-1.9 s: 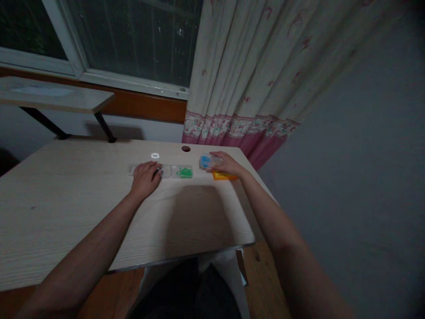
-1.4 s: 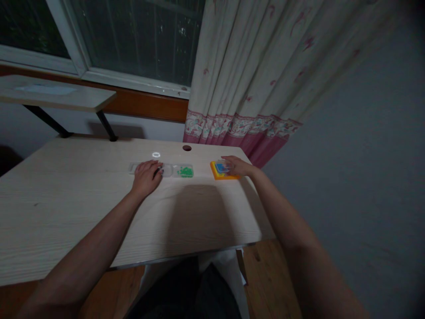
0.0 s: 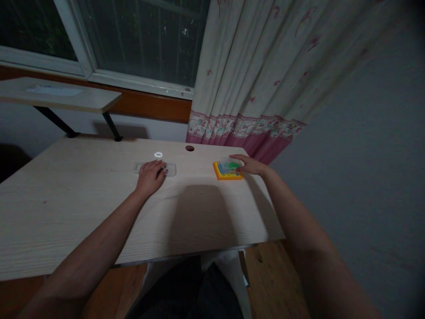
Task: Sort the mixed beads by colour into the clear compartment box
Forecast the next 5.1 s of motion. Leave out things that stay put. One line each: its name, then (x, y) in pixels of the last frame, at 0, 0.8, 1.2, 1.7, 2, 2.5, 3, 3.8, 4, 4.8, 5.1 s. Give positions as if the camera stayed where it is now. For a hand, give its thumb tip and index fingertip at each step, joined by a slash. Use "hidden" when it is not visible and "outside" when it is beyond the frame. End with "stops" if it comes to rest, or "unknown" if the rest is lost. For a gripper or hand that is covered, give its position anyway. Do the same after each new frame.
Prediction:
clear box for brown beads: (167, 169) (172, 173) (210, 165) (232, 162) (226, 165) stops
small clear box for yellow beads: (139, 167) (154, 168) (164, 172) (174, 179) (176, 181) (186, 180) (233, 156) stops
left hand: (165, 171)/(167, 165) (152, 166)/(153, 159) (164, 172)/(164, 165) (174, 185)/(176, 171) (177, 188)/(178, 169) (180, 184)/(180, 166) (175, 178)/(177, 166) (167, 199)/(164, 179) (163, 201)/(162, 185) stops
right hand: (233, 170)/(229, 156) (173, 183)/(172, 166) (214, 171)/(211, 151) (237, 169)/(234, 152) (218, 168)/(215, 155) (188, 187)/(185, 173) (235, 160)/(234, 150) (186, 197)/(192, 182) unknown

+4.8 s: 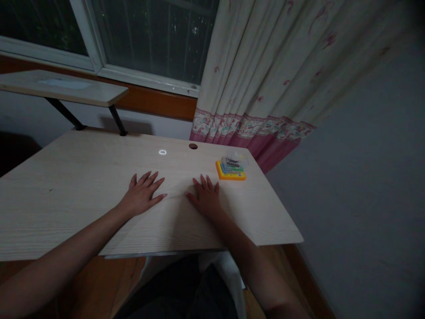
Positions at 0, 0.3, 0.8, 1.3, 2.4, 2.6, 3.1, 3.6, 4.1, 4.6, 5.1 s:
small clear box for yellow beads: (234, 157) (234, 157) (234, 157) (234, 157) (158, 180) (159, 180) (157, 180) (158, 180) (167, 183) (156, 172) (123, 156)
left hand: (164, 196)/(164, 180) (164, 196)/(164, 180) (164, 196)/(164, 180) (164, 195)/(163, 180) (154, 180)/(157, 168) (158, 183)/(161, 171) (156, 178)/(157, 169) (157, 179)/(158, 168) (157, 182)/(163, 172) (147, 170)/(149, 163) (119, 152)/(116, 146)

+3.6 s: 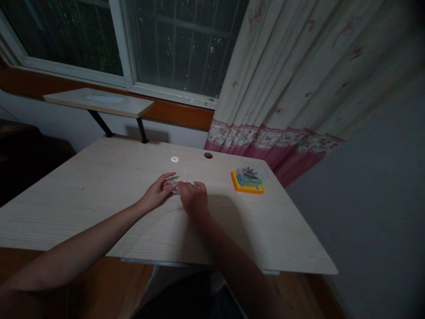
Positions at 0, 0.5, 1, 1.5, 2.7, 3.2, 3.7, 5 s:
clear box for brown beads: (250, 174) (250, 174) (250, 174) (250, 174) (250, 174) (250, 174) (250, 173) (181, 177)
small clear box for yellow beads: (177, 187) (185, 190) (176, 179) (147, 162) (157, 167) (149, 153) (157, 152) (157, 152)
left hand: (176, 186)/(176, 175) (175, 188)/(181, 179) (167, 176)/(168, 170) (142, 158)/(140, 152) (151, 173)/(151, 158) (148, 157)/(141, 146) unknown
right hand: (179, 188)/(178, 185) (201, 178)/(195, 181) (204, 175)/(198, 174) (202, 176)/(196, 175) (200, 177)/(194, 175) (200, 177)/(194, 176) (241, 168)/(249, 162) (184, 187)/(185, 174)

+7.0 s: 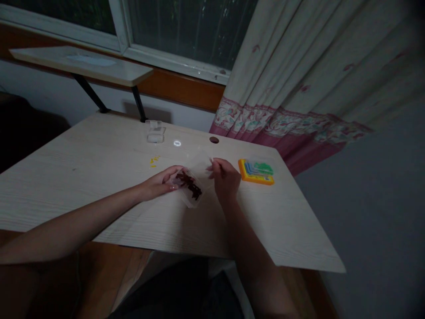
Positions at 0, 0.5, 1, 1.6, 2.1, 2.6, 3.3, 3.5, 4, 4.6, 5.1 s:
clear box for brown beads: (192, 182) (165, 164) (145, 148) (150, 151) (155, 150) (158, 150) (159, 149) (151, 142) (120, 133) (130, 138) (136, 138)
left hand: (177, 189)/(189, 172) (150, 156)/(165, 148) (138, 146)/(140, 132) (147, 156)/(147, 135) (151, 163)/(153, 136) (151, 164)/(157, 140) (152, 163)/(156, 140) (151, 155)/(146, 131) (121, 133)/(105, 127) (136, 145)/(122, 144) (136, 148)/(123, 147)
right hand: (213, 160)/(208, 162) (201, 166)/(196, 159) (207, 164)/(203, 156) (209, 164)/(204, 157) (208, 164)/(203, 157) (208, 164)/(203, 157) (208, 164)/(203, 158) (208, 164)/(203, 158) (208, 165)/(203, 158) (208, 165)/(202, 159) (241, 158)/(246, 150)

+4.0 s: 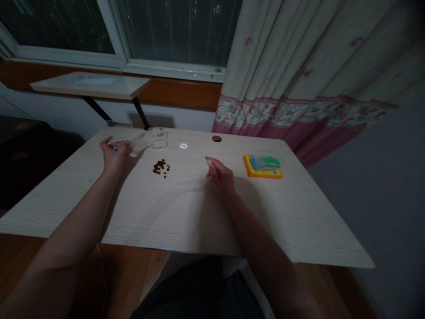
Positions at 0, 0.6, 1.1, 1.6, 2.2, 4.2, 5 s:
clear box for green beads: (267, 162) (267, 162) (270, 164) (266, 160) (189, 166) (182, 173) (192, 180)
clear box for brown beads: (126, 144) (135, 146) (144, 146) (138, 142) stops
left hand: (128, 143)/(113, 139) (142, 152)/(130, 153) (142, 155)/(131, 155) unknown
right hand: (210, 164)/(205, 158) (210, 164)/(205, 159) (244, 154)/(249, 146) (253, 158)/(276, 150) (181, 177)/(191, 159) (187, 177)/(186, 173) (205, 162)/(201, 164)

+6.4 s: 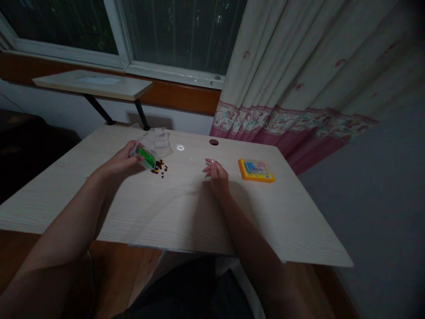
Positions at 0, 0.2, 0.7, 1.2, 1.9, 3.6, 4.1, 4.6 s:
clear box for green beads: (147, 154) (148, 156) (151, 154) (153, 154) (156, 153) (119, 130) (119, 134) (124, 138)
left hand: (143, 157)/(144, 149) (147, 160)/(145, 150) (151, 162)/(146, 149) (154, 162)/(149, 150) (155, 165)/(157, 143) (125, 133)/(108, 131) (126, 141)/(108, 135) (131, 141)/(122, 138)

